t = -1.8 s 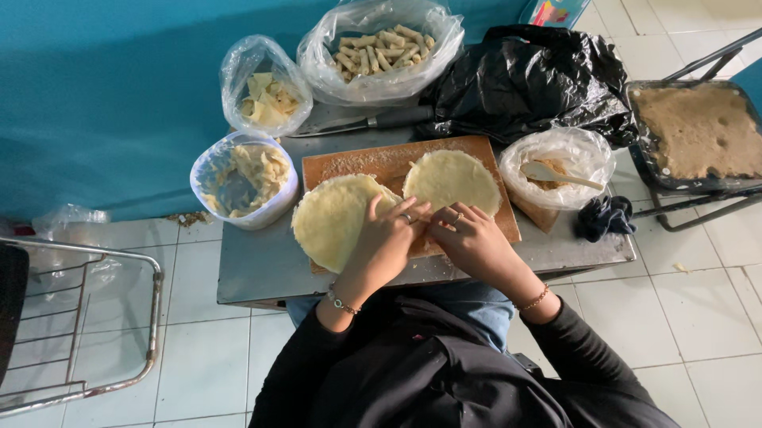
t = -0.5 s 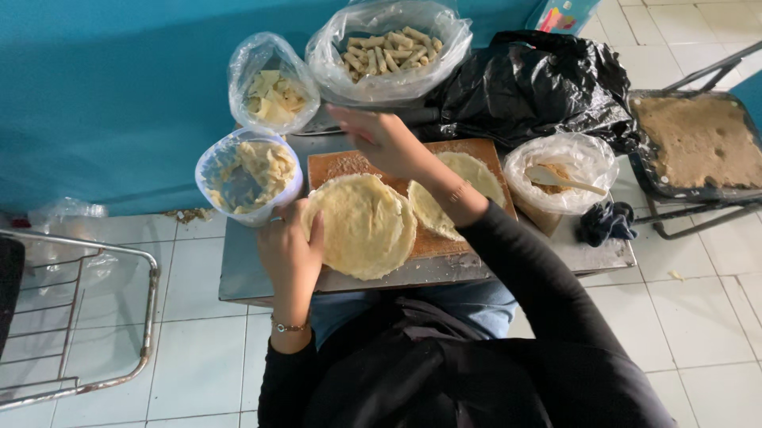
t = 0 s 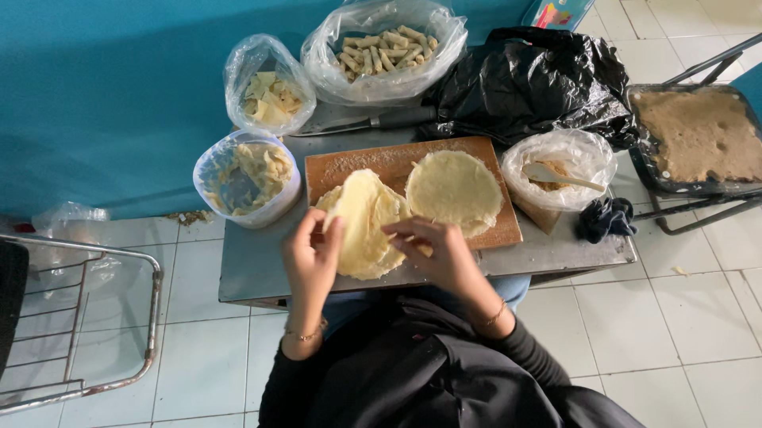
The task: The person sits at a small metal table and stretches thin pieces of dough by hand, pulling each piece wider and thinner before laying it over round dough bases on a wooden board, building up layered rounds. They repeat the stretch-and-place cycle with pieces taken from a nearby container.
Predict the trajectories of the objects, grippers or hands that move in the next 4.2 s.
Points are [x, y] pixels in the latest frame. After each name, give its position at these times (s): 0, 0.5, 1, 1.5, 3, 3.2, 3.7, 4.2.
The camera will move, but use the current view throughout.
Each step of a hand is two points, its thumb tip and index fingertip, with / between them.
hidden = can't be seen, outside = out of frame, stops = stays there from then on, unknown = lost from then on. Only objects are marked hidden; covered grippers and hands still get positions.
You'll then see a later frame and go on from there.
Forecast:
thin round dough sheet: [357, 221] [381, 221] [392, 232] [388, 234] [394, 240] stops
left hand: [341, 219]/[335, 228] [376, 240]/[374, 243] [382, 238]/[386, 233] [405, 248]/[391, 233] [396, 269]/[394, 267] [395, 263]/[393, 260] [408, 266]/[397, 258] [402, 263]/[395, 253]
right hand: [396, 242]/[386, 226] [383, 272]/[392, 230] [420, 233]/[409, 228] [413, 246]/[402, 242] [415, 269]/[412, 264] [415, 267]/[414, 263] [420, 266]/[416, 262] [418, 265]/[411, 258]

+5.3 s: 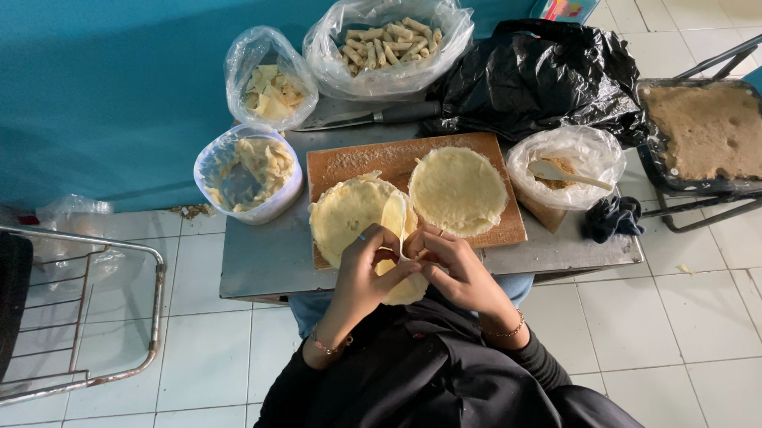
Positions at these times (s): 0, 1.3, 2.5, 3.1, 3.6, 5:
thin round dough sheet: [399, 240] [399, 243] [382, 221] [377, 236] [382, 235] [391, 255]
thin round dough sheet: hidden hidden hidden [408, 249] [401, 262] [407, 272]
left hand: [420, 265]/[399, 253] [400, 264]/[388, 264] [386, 247]/[390, 225] [365, 239]/[364, 230] [379, 242]/[379, 235] [383, 242]/[381, 231]
right hand: [423, 267]/[413, 261] [421, 260]/[433, 258] [391, 250]/[396, 238] [423, 228]/[420, 220] [411, 245]/[410, 226] [412, 248]/[401, 231]

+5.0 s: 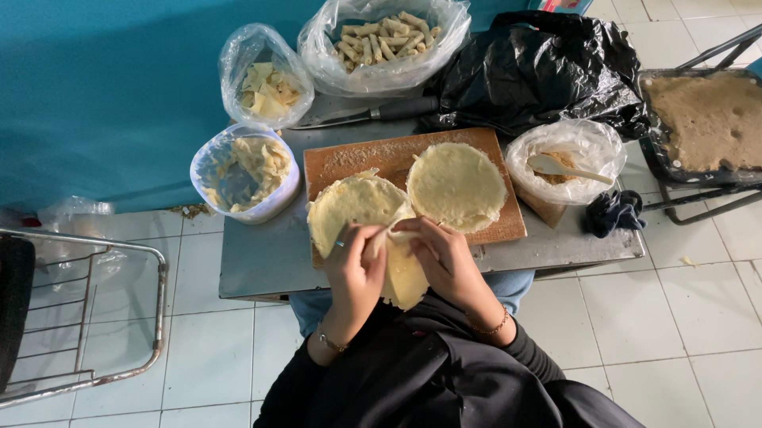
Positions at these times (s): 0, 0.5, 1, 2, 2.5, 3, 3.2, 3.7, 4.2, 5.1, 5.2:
thin round dough sheet: [391, 252] [374, 254] [341, 238] [316, 312] [322, 276] [323, 275] stops
thin round dough sheet: [407, 269] [412, 256] [424, 231] [465, 273] [450, 172] [454, 171] [453, 183] stops
left hand: [382, 240]/[380, 228] [350, 232]/[349, 241] [285, 234]/[287, 238] [323, 257]/[308, 264] [316, 242]/[304, 254] [314, 239]/[304, 251] [315, 238]/[305, 248] stops
right hand: [412, 245]/[401, 228] [431, 229]/[436, 229] [475, 211]/[474, 216] [488, 226]/[490, 222] [442, 192]/[444, 190] [453, 205]/[448, 201] [438, 224]/[431, 213] [499, 213]/[493, 207] [494, 219]/[490, 215] [497, 217]/[497, 215] [498, 214]/[498, 212]

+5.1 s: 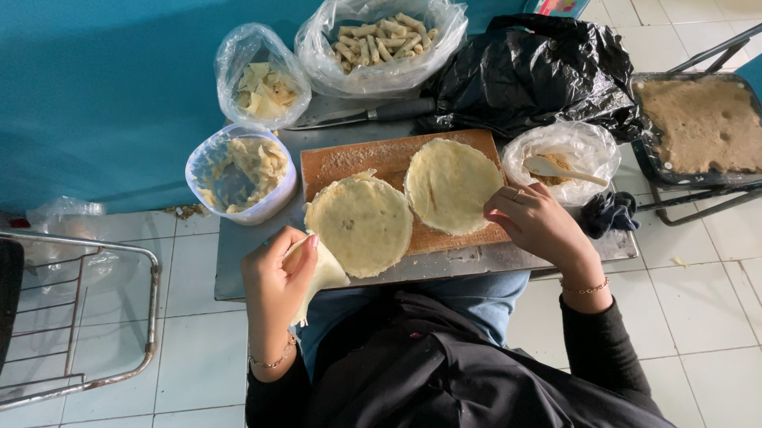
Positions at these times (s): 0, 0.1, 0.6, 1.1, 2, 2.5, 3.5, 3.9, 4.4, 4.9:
thin round dough sheet: [324, 273] [324, 273] [325, 274] [329, 269] [395, 259] [456, 208] [450, 189] stops
thin round dough sheet: [452, 185] [452, 186] [454, 187] [450, 186] [440, 175] [440, 175] hidden hidden hidden hidden
left hand: [315, 236]/[306, 246] [315, 236]/[306, 246] [317, 237]/[309, 246] [327, 239]/[322, 244] [344, 263]/[341, 261] [363, 234]/[359, 210] [349, 226]/[346, 210] [346, 226]/[344, 210] stops
right hand: [493, 218]/[492, 216] [494, 216]/[494, 213] [494, 225]/[490, 220] [447, 208]/[436, 167] [438, 242]/[437, 215] [457, 170]/[458, 163] [459, 148]/[466, 144] [463, 148]/[468, 145] [470, 140]/[469, 131] [413, 214]/[405, 168]

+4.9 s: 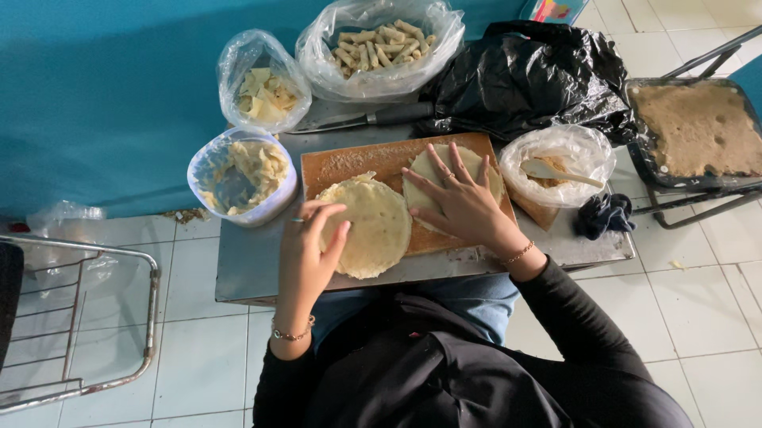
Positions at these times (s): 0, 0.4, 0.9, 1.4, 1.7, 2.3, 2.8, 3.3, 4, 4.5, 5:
stack of round dough sheets: [361, 226] [361, 226] [344, 225] [372, 217] [372, 215] [375, 222] [387, 220] [396, 232] [408, 244] [388, 261] [383, 257]
left hand: [346, 226]/[340, 210] [330, 223]/[310, 216] [306, 217]/[300, 213] [384, 261]/[363, 235] [396, 266]/[382, 244] [394, 272]/[389, 268] [397, 269]/[386, 272] [377, 264]/[373, 267] [396, 270]/[395, 258] [385, 277]/[377, 248] [360, 259]/[359, 249]
right hand: [412, 217]/[404, 172] [432, 182]/[428, 141] [445, 217]/[438, 212] [380, 274]/[380, 225] [391, 275]/[382, 233] [395, 280]/[395, 244] [410, 262]/[416, 259] [423, 250]/[431, 253] [414, 253]/[418, 249] [392, 285]/[394, 275] [402, 278]/[400, 268]

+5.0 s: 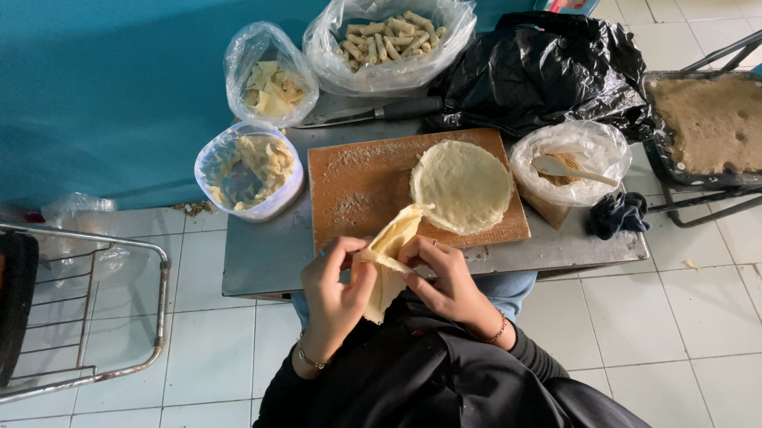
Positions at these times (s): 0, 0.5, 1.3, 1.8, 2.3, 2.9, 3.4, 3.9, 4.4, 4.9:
stack of round dough sheets: [389, 256] [402, 250] [384, 247] [402, 248] [371, 254] [363, 247] [360, 248] [362, 245] [364, 243] [359, 247]
left hand: [366, 255]/[365, 245] [394, 275]/[388, 261] [339, 253]/[333, 262] [381, 269]/[375, 259] [357, 276]/[360, 242] [346, 243]/[341, 234] [341, 238]/[335, 228] [350, 240]/[348, 225] [343, 233]/[341, 226] [334, 233]/[332, 224]
right hand: [408, 275]/[406, 264] [400, 281]/[412, 252] [440, 237]/[439, 242] [418, 246]/[425, 229] [374, 284]/[364, 265] [367, 260]/[363, 243] [371, 249]/[370, 238] [371, 255]/[363, 242] [377, 263]/[380, 256] [387, 265]/[384, 246]

